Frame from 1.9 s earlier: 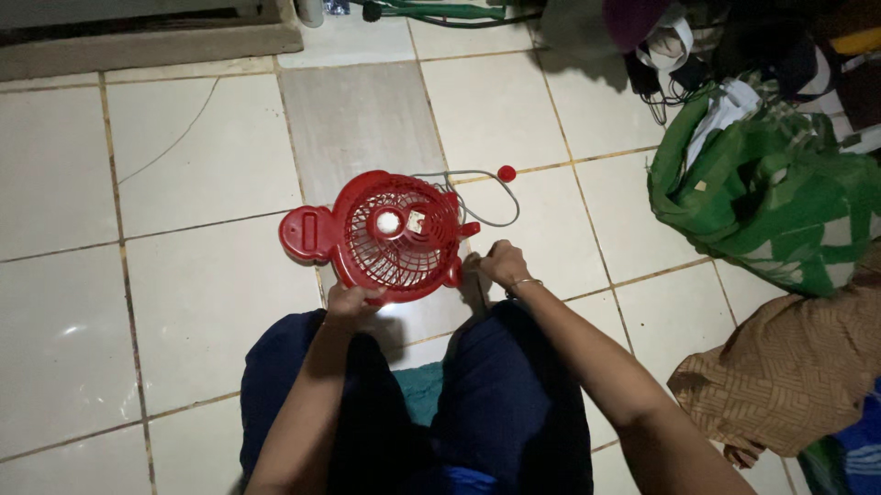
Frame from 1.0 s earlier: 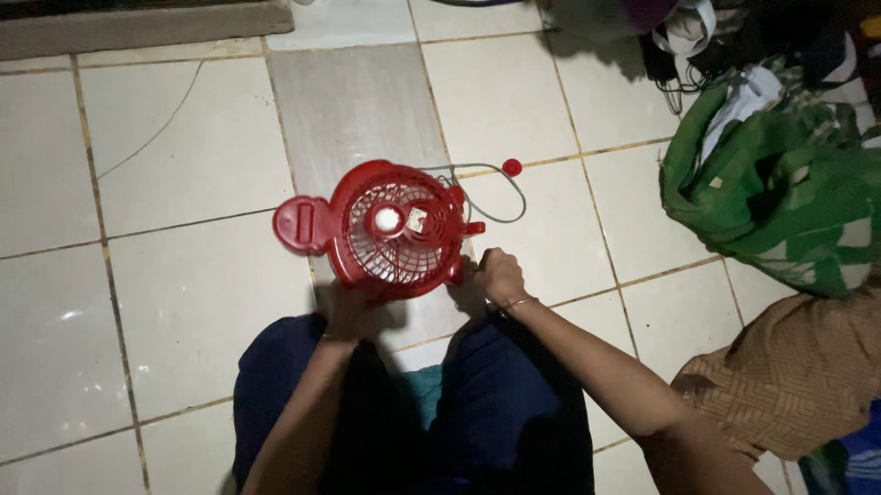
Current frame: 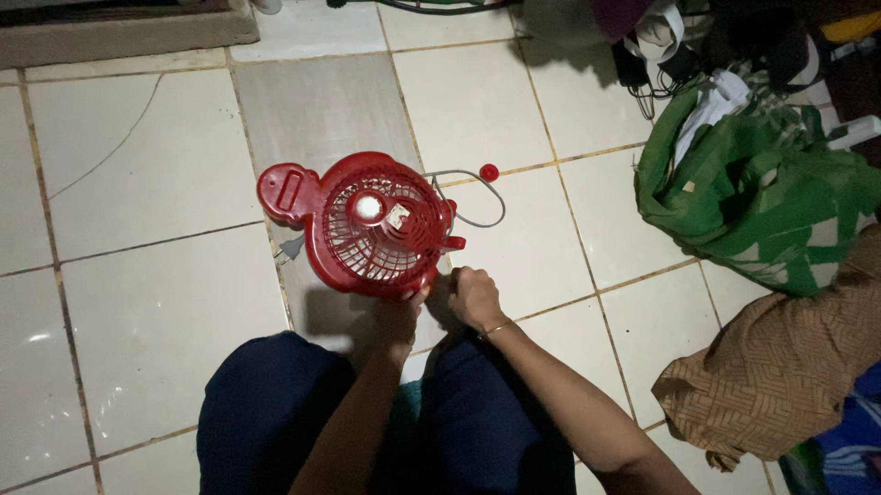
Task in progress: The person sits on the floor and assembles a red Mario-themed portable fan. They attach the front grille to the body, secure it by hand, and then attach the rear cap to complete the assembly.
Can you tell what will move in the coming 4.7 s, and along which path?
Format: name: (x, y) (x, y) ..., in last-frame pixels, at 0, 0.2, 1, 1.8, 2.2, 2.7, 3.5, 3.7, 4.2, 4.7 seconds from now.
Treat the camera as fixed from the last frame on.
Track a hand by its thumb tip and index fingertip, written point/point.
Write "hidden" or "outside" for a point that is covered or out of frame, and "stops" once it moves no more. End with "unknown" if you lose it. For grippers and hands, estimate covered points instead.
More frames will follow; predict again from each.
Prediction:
red portable fan: (370, 224) (370, 221) (373, 220) (383, 210) (392, 212) (381, 213) (368, 246) stops
small screwdriver: (452, 281) hidden hidden (449, 278) hidden hidden hidden hidden hidden (462, 233)
left hand: (422, 294)/(418, 288) (424, 286)/(419, 292) (426, 282)/(420, 272) (426, 287)/(400, 271) (393, 274)/(376, 254) (344, 255)/(332, 245) (385, 318)/(387, 310) (385, 313)/(385, 310) (381, 295)/(377, 301) (388, 303)/(377, 315)
right hand: (455, 294)/(457, 284) (455, 272)/(464, 276) (444, 266)/(462, 271) (461, 270)/(454, 273) (451, 260)/(469, 265) (443, 257)/(467, 257) (461, 238)/(472, 241) (454, 240)/(468, 234) (464, 240)/(466, 240) (456, 226)/(481, 226)

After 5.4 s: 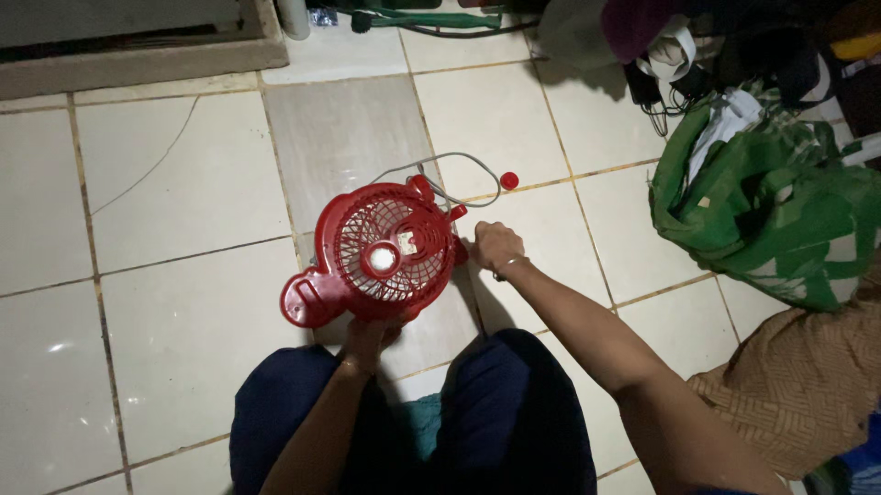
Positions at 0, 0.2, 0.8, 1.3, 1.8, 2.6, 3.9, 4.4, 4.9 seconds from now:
red portable fan: (381, 253) (381, 252) (379, 245) (379, 239) (380, 240) (384, 240) (378, 232) stops
small screwdriver: (471, 243) (476, 244) (492, 248) (486, 270) (490, 275) (493, 277) (465, 260) hidden hidden
left hand: (403, 315)/(392, 320) (400, 315)/(391, 315) (394, 311)/(393, 304) (381, 298)/(363, 270) (375, 299)/(355, 275) (377, 299)/(364, 269) (375, 287)/(355, 270) (379, 282)/(351, 267) (381, 282)/(351, 266)
right hand: (471, 245)/(483, 242) (476, 235)/(485, 241) (493, 255)/(489, 255) (488, 277)/(483, 271) (488, 280)/(489, 277) (489, 284)/(490, 278) (471, 250)/(483, 250) (462, 253)/(466, 258) (461, 244)/(478, 247)

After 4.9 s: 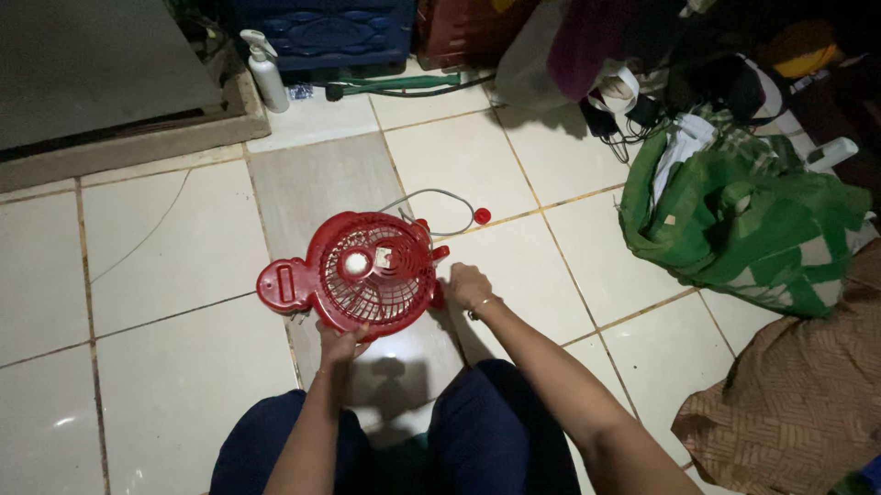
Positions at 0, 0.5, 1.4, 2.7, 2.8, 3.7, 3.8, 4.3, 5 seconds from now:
left hand: (366, 325)/(337, 312) (363, 324)/(337, 312) (371, 321)/(339, 310) (371, 332)/(353, 317) (373, 330)/(354, 317) (372, 332)/(356, 315) stops
right hand: (439, 282)/(456, 284) (441, 278)/(461, 276) (449, 292)/(451, 289) (366, 351)/(383, 344) (368, 341)/(385, 345) (380, 349)/(380, 340) (390, 349)/(393, 348) (393, 335)/(388, 345) (400, 327)/(414, 331)

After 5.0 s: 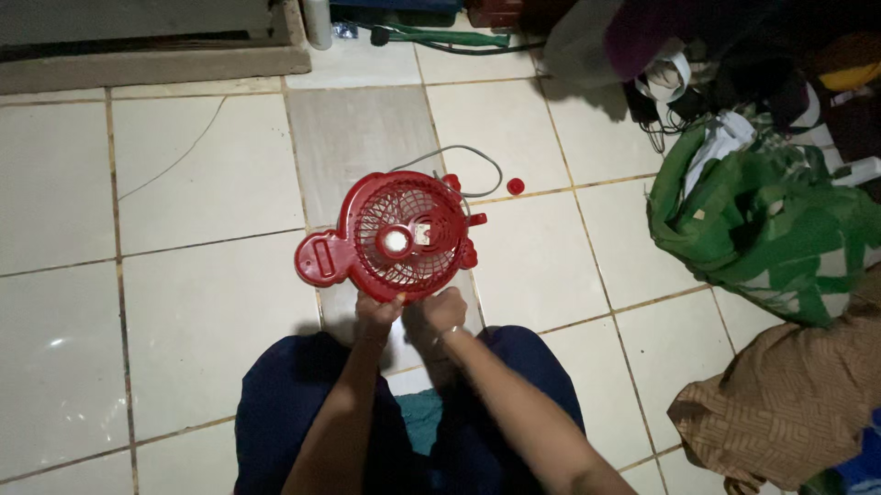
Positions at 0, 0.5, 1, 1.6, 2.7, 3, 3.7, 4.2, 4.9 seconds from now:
left hand: (402, 297)/(389, 282) (402, 297)/(395, 285) (403, 296)/(392, 284) (404, 295)/(389, 281) (402, 293)/(389, 280) (401, 294)/(395, 282) (403, 294)/(389, 288) (404, 295)/(389, 286) (374, 275)/(341, 266)
right hand: (427, 294)/(440, 299) (418, 319)/(414, 310) (420, 295)/(427, 306) (422, 316)/(427, 313) (423, 298)/(430, 292) (418, 298)/(429, 297) (429, 289)/(442, 287) (407, 304)/(421, 311) (451, 288)/(454, 294)

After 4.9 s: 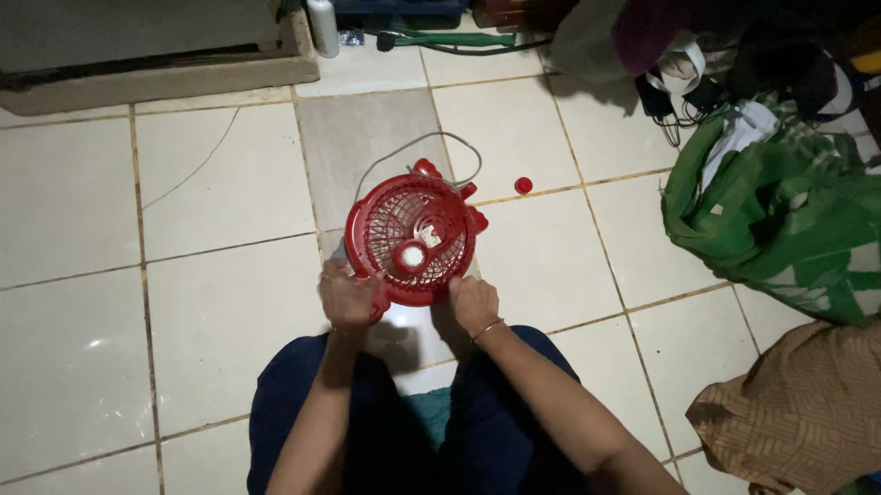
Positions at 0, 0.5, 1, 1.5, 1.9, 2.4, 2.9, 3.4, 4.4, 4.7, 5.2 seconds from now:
small screwdriver: hidden hidden (461, 298) (458, 297) hidden hidden hidden hidden hidden (452, 306) (447, 316)
left hand: (381, 275)/(349, 266) (393, 296)/(372, 295) (403, 295)/(380, 295) (403, 295)/(379, 290) (404, 298)/(386, 285) (406, 295)/(385, 284) stops
right hand: (459, 287)/(462, 293) (478, 267)/(486, 273) (461, 309)/(462, 300) (457, 309)/(460, 297) (450, 300)/(458, 295) (447, 282)/(454, 278) (452, 291)/(465, 285) (453, 296)/(455, 291) (458, 277)/(461, 289) (456, 312)/(458, 308) (455, 324)/(451, 320)

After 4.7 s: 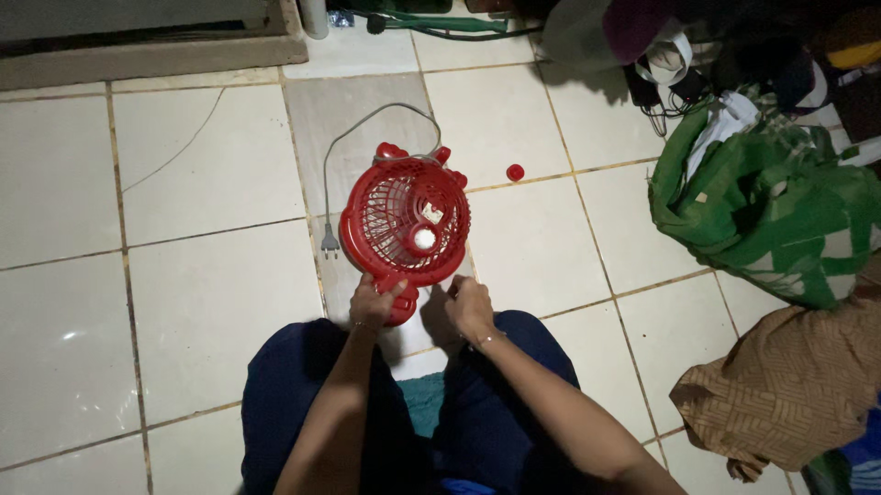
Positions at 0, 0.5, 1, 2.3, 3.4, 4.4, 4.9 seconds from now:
small screwdriver: (446, 293) (441, 302) hidden hidden (423, 289) (421, 293) hidden
right hand: (450, 298)/(451, 295) (449, 310)/(445, 306) (423, 291)/(430, 289) (430, 285)/(432, 292) (444, 298)/(433, 287) (431, 306)/(428, 298) (439, 286)/(449, 287)

